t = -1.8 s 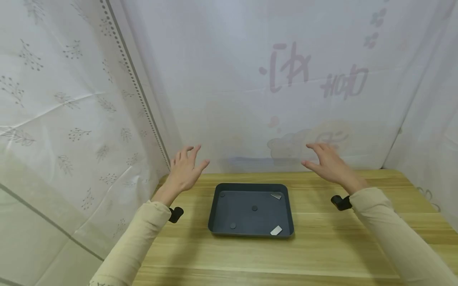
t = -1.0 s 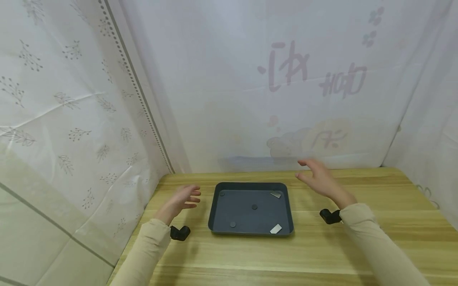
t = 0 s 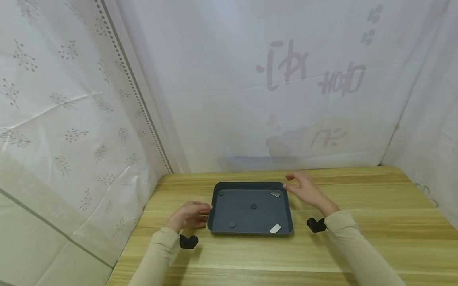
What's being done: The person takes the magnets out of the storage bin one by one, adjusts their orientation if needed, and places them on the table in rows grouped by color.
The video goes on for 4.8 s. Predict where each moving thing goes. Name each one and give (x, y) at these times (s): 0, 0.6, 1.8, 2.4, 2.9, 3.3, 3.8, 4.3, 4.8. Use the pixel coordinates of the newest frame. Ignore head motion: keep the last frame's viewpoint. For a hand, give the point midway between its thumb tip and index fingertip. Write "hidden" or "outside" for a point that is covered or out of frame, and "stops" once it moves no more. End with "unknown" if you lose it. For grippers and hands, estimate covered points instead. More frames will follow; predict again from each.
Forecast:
right hand: (280, 182) (273, 189) (268, 195) (268, 196) (270, 200) (270, 203) stops

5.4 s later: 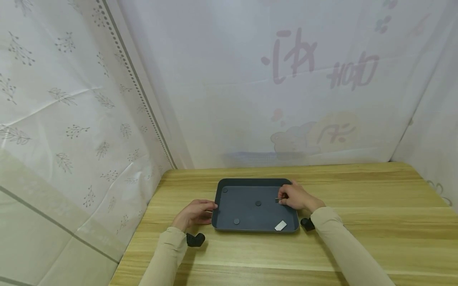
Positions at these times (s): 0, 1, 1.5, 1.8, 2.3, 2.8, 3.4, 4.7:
silver rectangular magnet: (280, 199) (279, 196) (280, 194) (282, 191) (287, 189) (295, 188) (305, 188) (309, 196)
right hand: (276, 203) (274, 200) (275, 197) (276, 195) (280, 193) (288, 190) (300, 190) (303, 196)

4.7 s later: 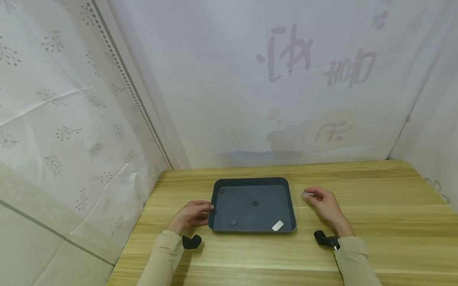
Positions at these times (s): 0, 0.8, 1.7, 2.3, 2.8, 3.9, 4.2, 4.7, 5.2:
right hand: (300, 194) (299, 197) (300, 198) (299, 196) (298, 195) (298, 195) (299, 195) (301, 192) (293, 189)

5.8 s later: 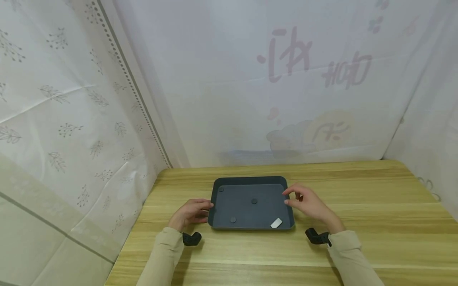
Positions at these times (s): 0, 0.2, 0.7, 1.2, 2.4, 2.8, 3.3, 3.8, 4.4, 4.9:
right hand: (279, 200) (277, 204) (273, 215) (271, 223) stops

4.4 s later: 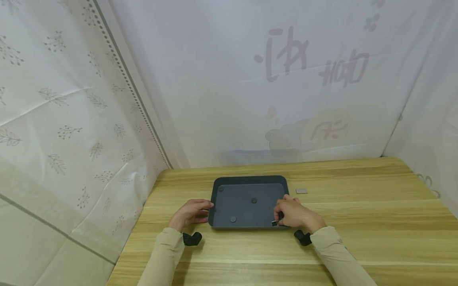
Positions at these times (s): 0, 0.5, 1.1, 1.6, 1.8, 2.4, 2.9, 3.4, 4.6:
silver rectangular magnet: (276, 222) (275, 221) (274, 217) (274, 211) (275, 208) (281, 199) (289, 194) (300, 188) (325, 184)
right hand: (273, 225) (272, 225) (271, 221) (269, 216) (271, 212) (276, 202) (283, 196) (294, 188) (319, 185)

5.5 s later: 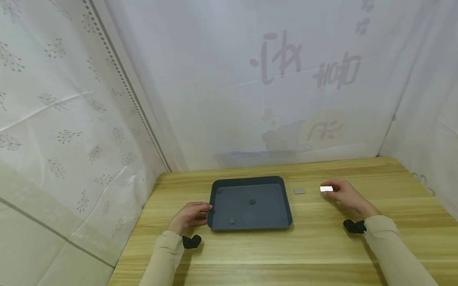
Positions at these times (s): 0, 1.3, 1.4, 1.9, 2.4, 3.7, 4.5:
right hand: (318, 190) (316, 193) (316, 193) (319, 192) (319, 192) (288, 180) (259, 192)

